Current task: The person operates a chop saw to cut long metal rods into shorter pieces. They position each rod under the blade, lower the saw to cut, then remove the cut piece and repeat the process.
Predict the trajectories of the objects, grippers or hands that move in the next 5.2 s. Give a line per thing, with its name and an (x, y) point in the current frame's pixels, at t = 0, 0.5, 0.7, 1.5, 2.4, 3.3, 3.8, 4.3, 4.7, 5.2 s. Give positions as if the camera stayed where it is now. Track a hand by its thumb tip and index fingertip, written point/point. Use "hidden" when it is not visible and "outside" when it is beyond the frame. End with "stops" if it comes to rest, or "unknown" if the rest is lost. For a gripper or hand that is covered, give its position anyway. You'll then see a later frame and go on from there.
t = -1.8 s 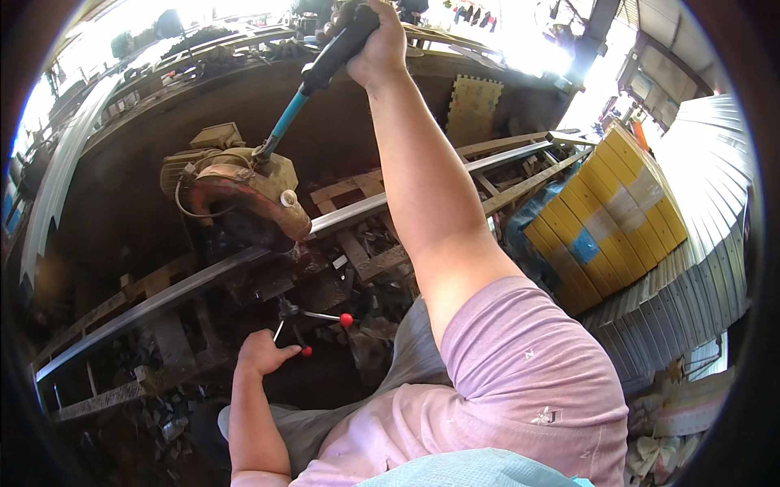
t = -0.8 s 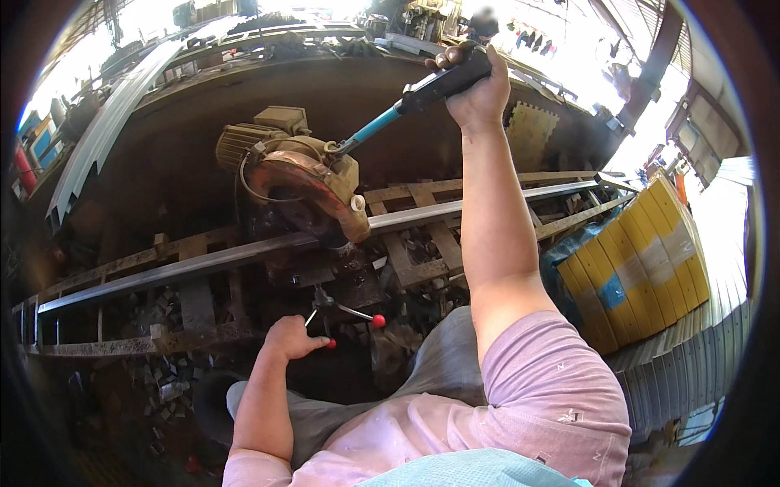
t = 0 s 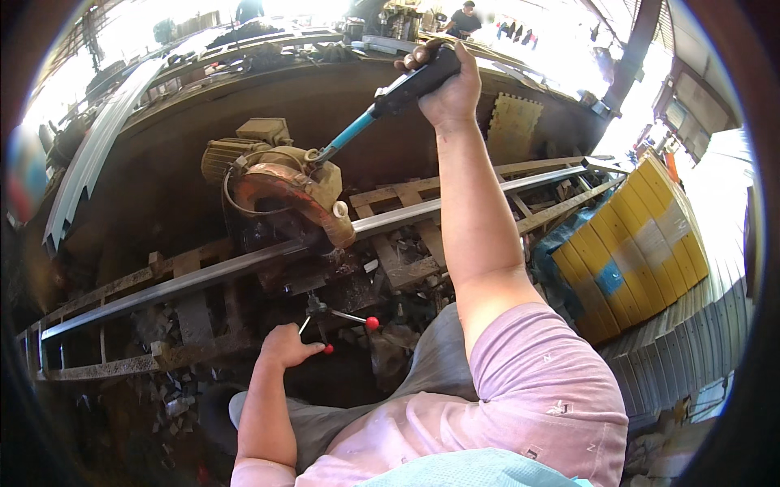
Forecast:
chop saw head with blue handle: (286, 179) (287, 180) (287, 180) (290, 182) (294, 182) (261, 162) (252, 165) stops
left hand: (322, 349)/(298, 341) (321, 349)/(298, 341) (321, 349)/(297, 340) (319, 347)/(294, 338) (323, 338)/(297, 335) (335, 340)/(307, 336) (337, 340)/(311, 337) (326, 334)/(302, 332) (305, 350)/(291, 346) (352, 332)/(352, 346)
right hand: (462, 44)/(430, 47) (463, 45)/(430, 46) (463, 46)/(431, 48) (465, 50)/(433, 51) (472, 53)/(440, 50) outside (260, 54)/(273, 50) (348, 331)/(360, 323) (333, 332)/(344, 325) (337, 266)/(343, 273)

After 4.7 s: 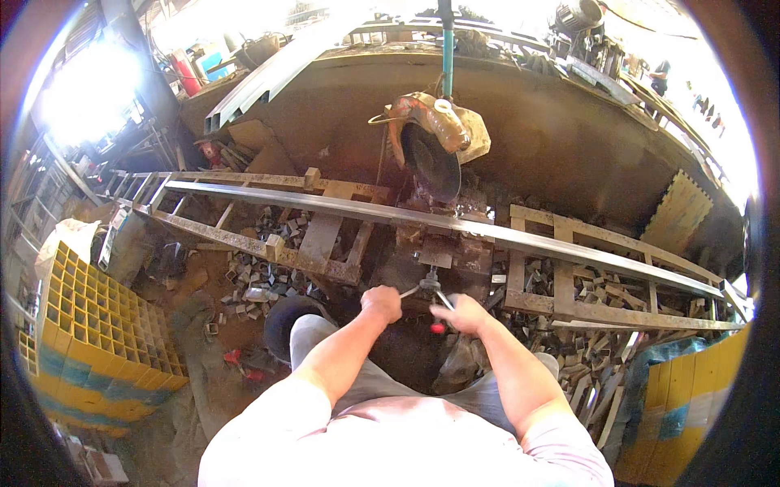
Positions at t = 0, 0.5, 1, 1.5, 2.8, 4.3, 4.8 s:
shorter square metal tube: (305, 201) (305, 201) (305, 201) (317, 204) (292, 227) (355, 199) (437, 191)
left hand: (398, 314)/(389, 304) (447, 325)/(439, 337) (375, 226)/(379, 230) (341, 203)/(347, 213) (297, 217)/(305, 219) (339, 232)/(353, 201) (434, 187)/(437, 169)
right hand: (430, 312)/(443, 313) (467, 257)/(469, 267) (463, 254)/(470, 276) (463, 261)/(465, 277) (396, 278)/(415, 259) (591, 403)/(609, 387) (589, 474)/(607, 471)

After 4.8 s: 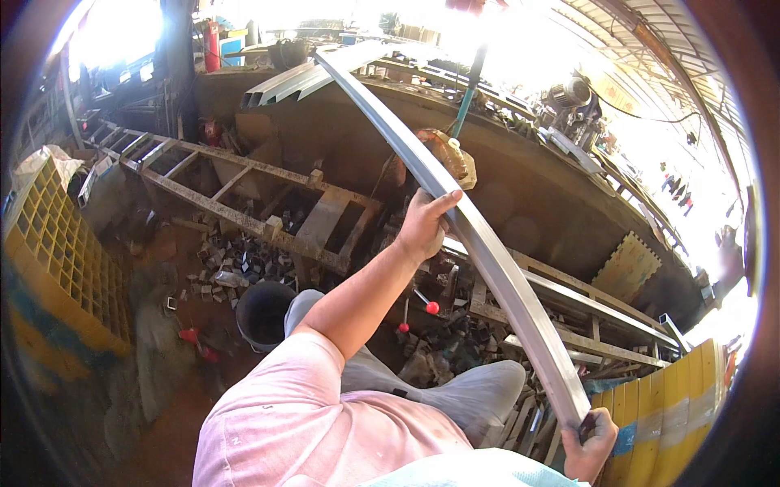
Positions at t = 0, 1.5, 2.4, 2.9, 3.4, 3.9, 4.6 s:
shorter square metal tube: (448, 197) (290, 98) (280, 79) (324, 74) stops
long square metal tube: (591, 304) (591, 304) (591, 304) (591, 304) (545, 279) (558, 281) (594, 286)
left hand: (453, 190)/(452, 182) (238, 167)/(234, 160) (222, 109)/(221, 99) (253, 80)/(247, 67) (256, 252)/(254, 237) (254, 294)/(250, 279) (451, 250)/(471, 233)
right hand: (567, 424)/(583, 422) (269, 236)/(275, 253) (423, 329)/(414, 337) (422, 341)/(406, 349) (515, 275)/(507, 278) (502, 263)/(496, 264) (499, 258)/(486, 262)

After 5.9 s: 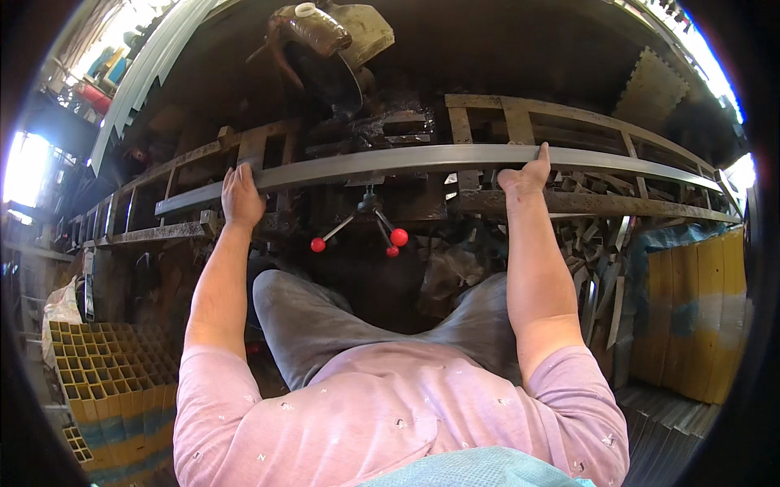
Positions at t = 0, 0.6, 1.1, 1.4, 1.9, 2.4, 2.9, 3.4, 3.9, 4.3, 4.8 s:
long square metal tube: (457, 156) (418, 133) (399, 134) (394, 137) (387, 142) (401, 135) (393, 137) (401, 138) (395, 144) (389, 146) (378, 144)
left hand: (256, 192)/(248, 164) (247, 160)/(249, 143) (250, 157)/(251, 148) (243, 161)/(246, 148) (229, 166)/(229, 155) (245, 157)/(249, 145) (214, 168)/(219, 153) (238, 158)/(241, 146) (233, 164)/(235, 152) (292, 160)/(295, 141) (251, 162)/(248, 151)
right hand: (547, 144)/(528, 132) (504, 113)/(484, 112) (513, 114)/(534, 113) (498, 111)/(524, 116) (464, 109)/(493, 110) (508, 105)/(535, 113) (462, 107)/(488, 113) (505, 108)/(531, 116) (481, 119)/(507, 125) (505, 106)/(524, 115) (506, 103)/(511, 129)

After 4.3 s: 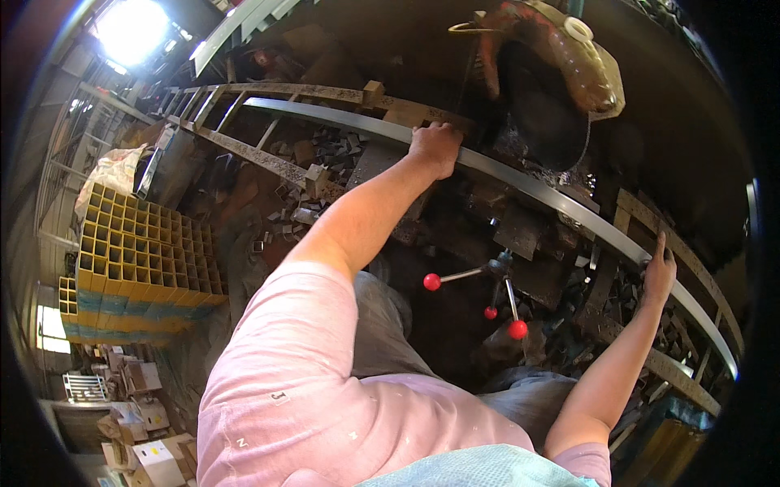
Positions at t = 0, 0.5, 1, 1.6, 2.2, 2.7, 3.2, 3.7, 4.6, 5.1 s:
chop saw head with blue handle: (551, 71) (551, 71) (551, 71) (551, 71) (551, 71) (551, 71) (551, 71) (551, 71) (574, 75) (576, 76)
long square metal tube: (530, 186) (520, 178) (518, 176) (509, 178) (519, 179) (540, 178) (517, 170) stops
left hand: (440, 159)/(452, 140) (392, 134)/(393, 120) (395, 132)/(400, 118) (359, 127)/(366, 111) (419, 218)/(423, 194) (514, 313)/(508, 301) (505, 288)/(491, 254) (487, 293)/(466, 272) (482, 300)/(474, 290) (477, 298)/(473, 288)
right hand: (660, 234)/(666, 246) (663, 232)/(650, 255) (662, 236)/(657, 246) (655, 247)/(659, 258) (641, 240)/(651, 251) (640, 254)/(637, 259) (542, 278)/(557, 267) (495, 299)/(527, 297) unknown

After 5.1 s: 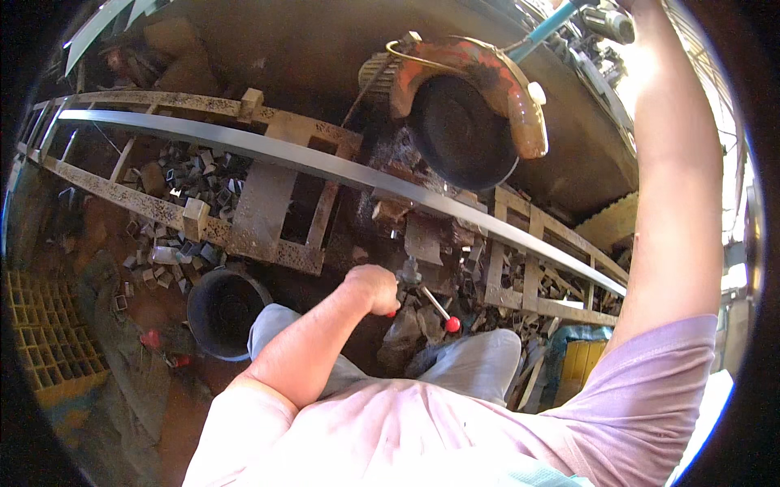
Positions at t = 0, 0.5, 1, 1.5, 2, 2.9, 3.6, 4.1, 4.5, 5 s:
chop saw head with blue handle: (469, 95) (470, 110) (470, 129) (472, 128) (484, 129) (491, 143) (500, 150) (500, 147) (490, 150) (486, 154)
vise handle with red knobs: (408, 280) (405, 275) (399, 271) (394, 267) (394, 264) (396, 267) (394, 268) (403, 267) stops
left hand: (392, 308)/(380, 299) (392, 310)/(369, 296) (384, 309)/(359, 293) (378, 300)/(356, 282) (379, 301)/(358, 284) (379, 302)/(358, 283) (377, 304)/(356, 283) (385, 304)/(361, 284) stops

